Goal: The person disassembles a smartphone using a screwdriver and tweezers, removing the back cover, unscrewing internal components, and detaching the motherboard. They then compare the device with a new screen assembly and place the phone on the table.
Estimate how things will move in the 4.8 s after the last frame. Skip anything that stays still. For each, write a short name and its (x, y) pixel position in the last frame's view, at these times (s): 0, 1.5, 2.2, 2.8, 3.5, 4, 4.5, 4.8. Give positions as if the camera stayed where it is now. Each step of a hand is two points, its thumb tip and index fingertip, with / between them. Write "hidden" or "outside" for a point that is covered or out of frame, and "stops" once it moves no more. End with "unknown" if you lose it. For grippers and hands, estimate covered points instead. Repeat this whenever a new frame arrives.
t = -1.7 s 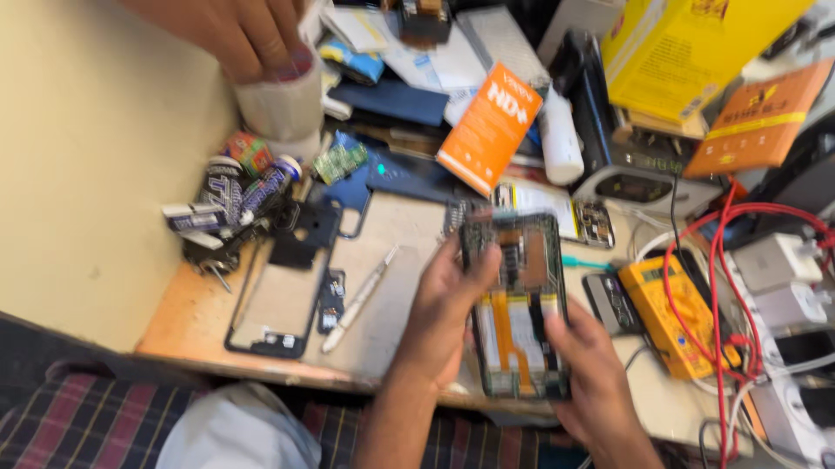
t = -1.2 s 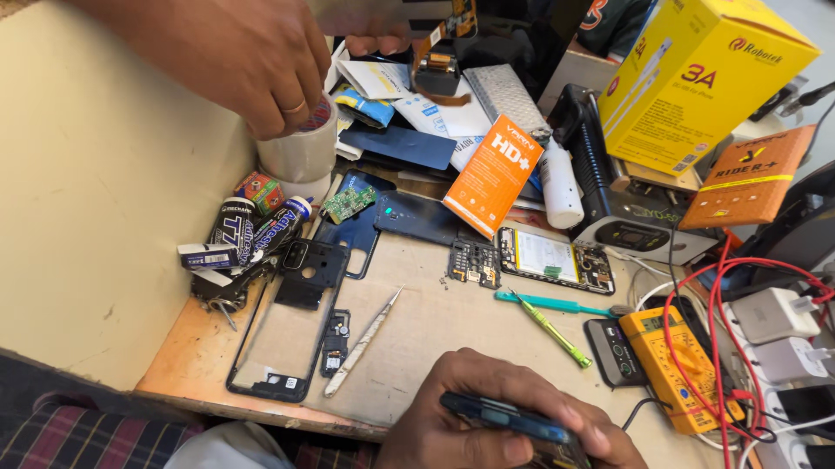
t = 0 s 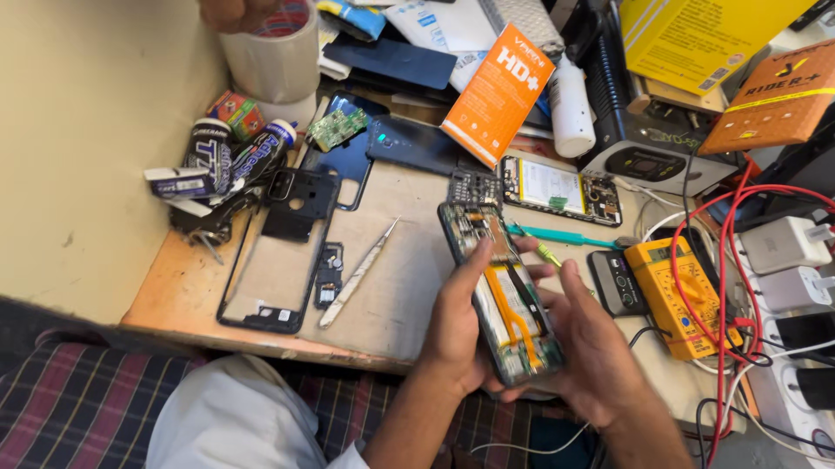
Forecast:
opened smartphone with exposed battery and orange flex cable: (500, 292) (507, 246) (488, 245) (430, 268) (451, 286) (466, 283) (434, 248) (434, 259)
left hand: (479, 242)/(528, 242) (449, 212)/(419, 189) (429, 216)/(396, 181) (433, 245)/(414, 184) (475, 278)/(458, 206) (482, 273)/(476, 210) (441, 264)/(440, 205) (443, 271)/(427, 219)
right hand: (566, 283)/(504, 310) (605, 312)/(610, 290) (554, 312)/(571, 289) (532, 341)/(533, 316) (526, 362)/(509, 335) (518, 373)/(502, 352) unknown

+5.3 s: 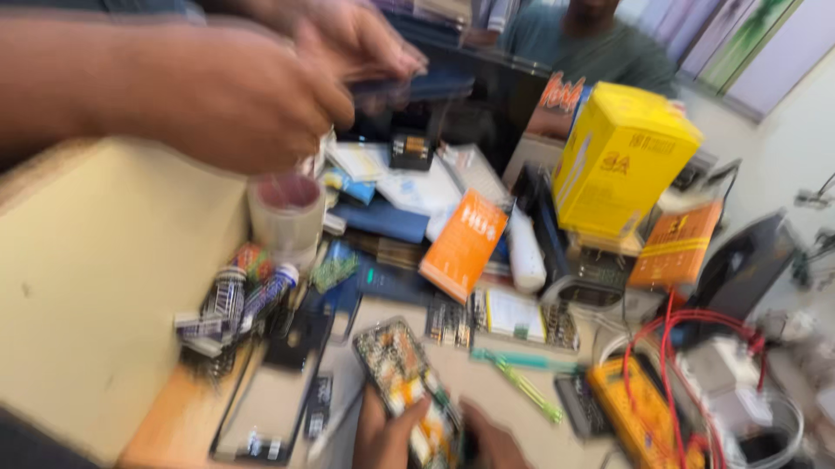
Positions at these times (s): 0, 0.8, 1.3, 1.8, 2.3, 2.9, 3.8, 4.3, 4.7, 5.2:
opened smartphone with exposed battery and orange flex cable: (411, 397) (400, 399) (405, 406) (408, 410) (400, 400) (418, 402) (413, 411) (406, 416) (394, 420) (390, 437)
left hand: (424, 396)/(408, 355) (354, 384)/(413, 359) (353, 378)/(427, 364) (366, 378)/(429, 370) (353, 379)/(411, 356) (378, 387)/(414, 360) (356, 397)/(414, 365) (355, 404)/(405, 371) (333, 388)/(347, 334) (322, 378)/(350, 327)
right hand: (441, 456)/(456, 394) outside/(462, 416) outside/(460, 460) outside outside/(442, 415) outside/(453, 419) outside/(474, 407) outside/(470, 419) outside/(454, 427) outside

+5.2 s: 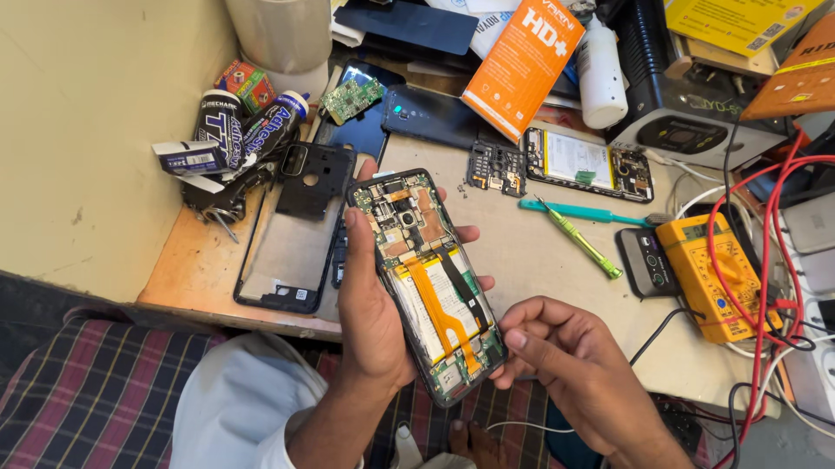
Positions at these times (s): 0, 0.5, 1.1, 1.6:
left hand: (341, 220)/(375, 162) (351, 218)/(370, 168) (354, 218)/(398, 194) (349, 214)/(408, 208)
right hand: (516, 333)/(501, 331) (507, 364)/(497, 346) (496, 369)/(485, 345) (500, 382)/(484, 345)

